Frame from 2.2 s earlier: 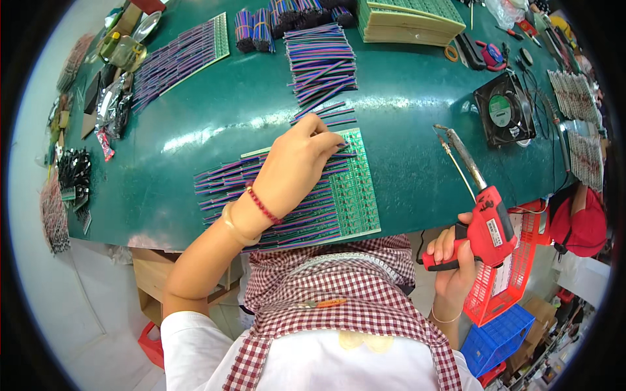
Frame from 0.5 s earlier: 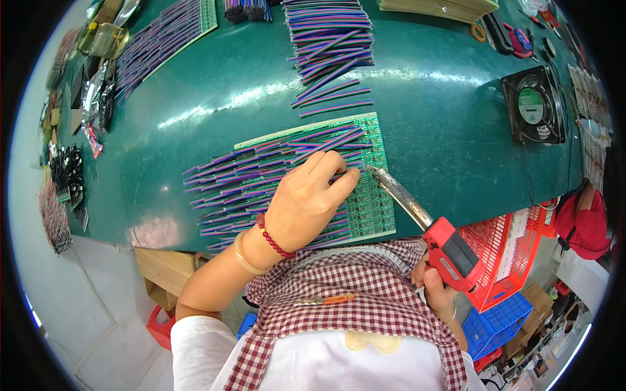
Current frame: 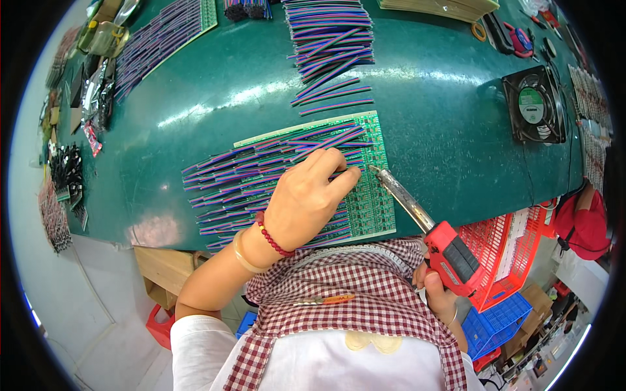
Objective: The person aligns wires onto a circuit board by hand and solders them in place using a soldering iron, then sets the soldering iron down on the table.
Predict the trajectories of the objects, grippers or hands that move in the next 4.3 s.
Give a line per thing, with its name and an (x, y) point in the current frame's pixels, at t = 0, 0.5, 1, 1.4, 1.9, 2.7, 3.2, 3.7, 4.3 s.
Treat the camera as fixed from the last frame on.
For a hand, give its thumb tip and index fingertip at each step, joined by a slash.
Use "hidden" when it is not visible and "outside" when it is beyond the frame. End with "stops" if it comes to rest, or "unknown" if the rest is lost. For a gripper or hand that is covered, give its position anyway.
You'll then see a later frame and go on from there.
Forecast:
red soldering gun: (440, 237) (443, 237) (440, 237) (440, 239) (439, 238) (469, 231) (477, 230) (445, 236) (444, 240)
multicolored ribbon wire: hidden hidden hidden hidden hidden hidden (355, 152) (341, 179) (341, 177)
left hand: (338, 184)/(355, 173) (340, 184)/(354, 174) (341, 183)/(354, 174) (341, 183)/(353, 175) (339, 185)/(354, 175) (344, 163)/(351, 151) (356, 161)/(356, 156) (342, 197)/(357, 182) (343, 190)/(356, 182)
right hand: (419, 277)/(424, 251) (424, 276)/(419, 276) (423, 276)/(419, 275) (421, 276)/(418, 276) (420, 277)/(418, 278) (451, 271)/(447, 241) (458, 272)/(454, 238) (428, 276)/(423, 271) (423, 279)/(420, 277)

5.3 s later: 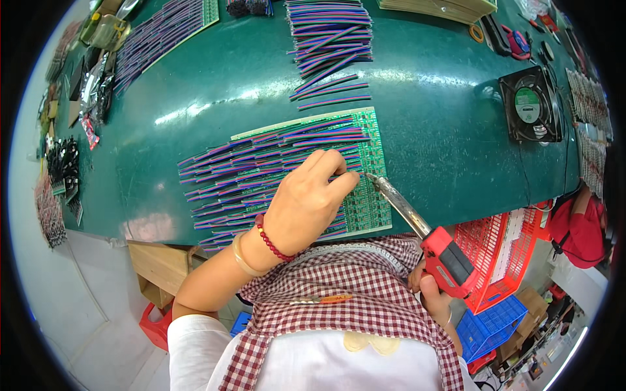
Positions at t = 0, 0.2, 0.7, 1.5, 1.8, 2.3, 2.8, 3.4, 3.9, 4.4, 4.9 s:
red soldering gun: (436, 240) (439, 241) (440, 241) (442, 243) (461, 236) (470, 231) (447, 245) (434, 243) (442, 246) (434, 246) (437, 247)
multicolored ribbon wire: hidden hidden hidden hidden hidden (351, 140) (338, 182) stops
left hand: (338, 187)/(352, 178) (341, 186)/(352, 178) (341, 185)/(352, 177) (341, 186)/(351, 178) (347, 175)/(355, 166) (350, 143)/(343, 141) (340, 201)/(352, 188) (343, 193)/(356, 181) (343, 192)/(356, 182) (339, 198)/(356, 184) (339, 196)/(356, 185)
right hand: (415, 278)/(413, 278) (419, 281)/(421, 252) (420, 279)/(417, 276) (421, 279)/(417, 279) (442, 274)/(438, 245) (453, 270)/(448, 241) (431, 283)/(424, 268) (415, 281)/(417, 256) (422, 282)/(418, 282) (416, 283)/(412, 284) (416, 282)/(413, 284)

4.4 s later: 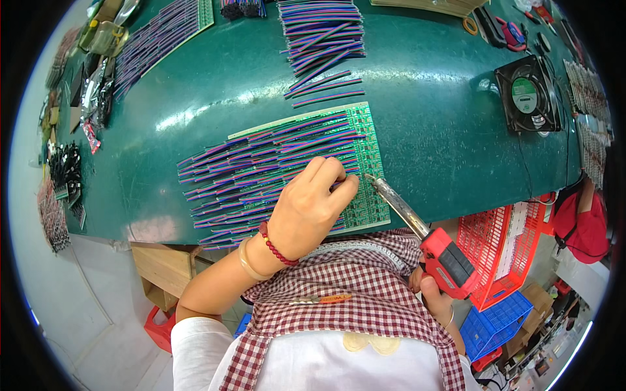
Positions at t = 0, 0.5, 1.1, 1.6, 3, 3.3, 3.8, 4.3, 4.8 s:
red soldering gun: (435, 241) (438, 243) (433, 242) (433, 243) (442, 242) (440, 245) (433, 243) (441, 244) (458, 228)
right hand: (417, 280)/(414, 281) (417, 279)/(415, 281) (414, 279)/(413, 278) (414, 280)/(413, 279) (420, 281)/(416, 277) (420, 281)/(417, 280) (413, 281)/(412, 279) (423, 282)/(420, 269) (434, 266)/(436, 249)

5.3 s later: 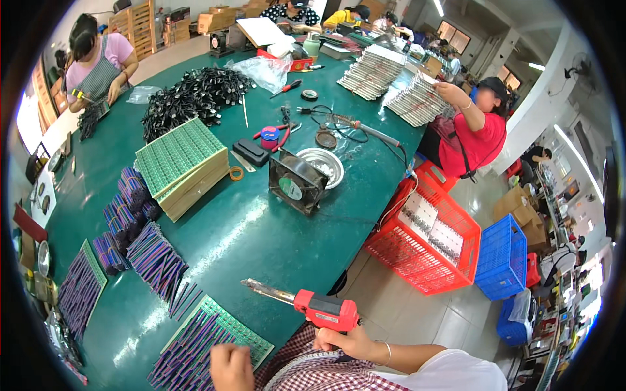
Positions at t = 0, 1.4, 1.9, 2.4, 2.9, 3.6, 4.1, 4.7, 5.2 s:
red soldering gun: (306, 302) (313, 310) (313, 319) (316, 319) (318, 317) (320, 322) (319, 322) (323, 322) (320, 318)
left hand: (245, 355)/(245, 350) (231, 346)/(228, 337) stops
right hand: (317, 334)/(312, 328) (329, 340)/(317, 325) (328, 349)/(332, 348) (330, 347)/(335, 347) (330, 348)/(334, 349) (333, 351)/(335, 347) (333, 351)/(335, 347) (335, 352)/(333, 343) (332, 348)/(335, 349)

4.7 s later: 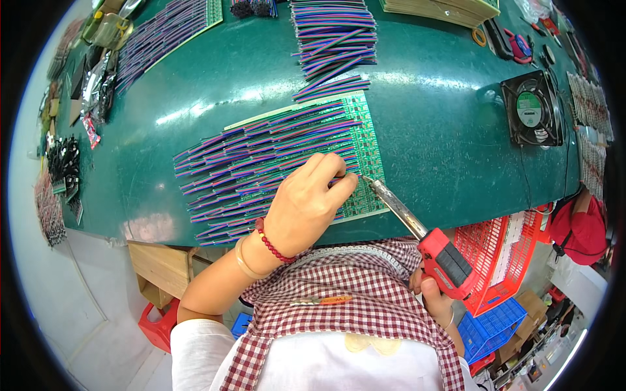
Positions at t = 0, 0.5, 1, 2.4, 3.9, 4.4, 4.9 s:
red soldering gun: (433, 242) (443, 239) (466, 232) (434, 244) (439, 248) (444, 247) (465, 237)
left hand: (335, 190)/(352, 180) (334, 191)/(352, 179) (337, 125)/(336, 120) (338, 199)/(353, 186) (338, 201)/(355, 188) (338, 201)/(355, 188) (348, 161)/(355, 155)
right hand: (416, 281)/(417, 267) (426, 279)/(419, 279) (452, 273)/(444, 243) (416, 281)/(414, 281) (421, 285)/(417, 288) (429, 287)/(421, 287) (452, 277)/(444, 246)

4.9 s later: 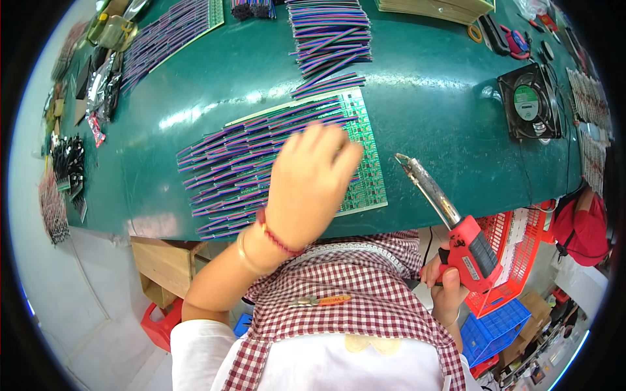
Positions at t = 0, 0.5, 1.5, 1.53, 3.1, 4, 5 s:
red soldering gun: (464, 232) (474, 234) (434, 244) (433, 244) (440, 252) (479, 242) (549, 136)
multicolored ribbon wire: (335, 122) (341, 124) (336, 190) (336, 190) (337, 191) hidden hidden
left hand: (344, 156)/(350, 150) (339, 136)/(343, 133) (339, 200)/(352, 188) (339, 199)/(352, 188) (338, 200)/(351, 191) (340, 200)/(352, 189) (325, 202)/(334, 200)
right hand: (451, 272)/(443, 241) (459, 276)/(449, 242) (421, 281)/(418, 281) (420, 281)/(417, 281) (423, 286)/(417, 288) (472, 279)/(459, 252) (556, 141)/(542, 151)

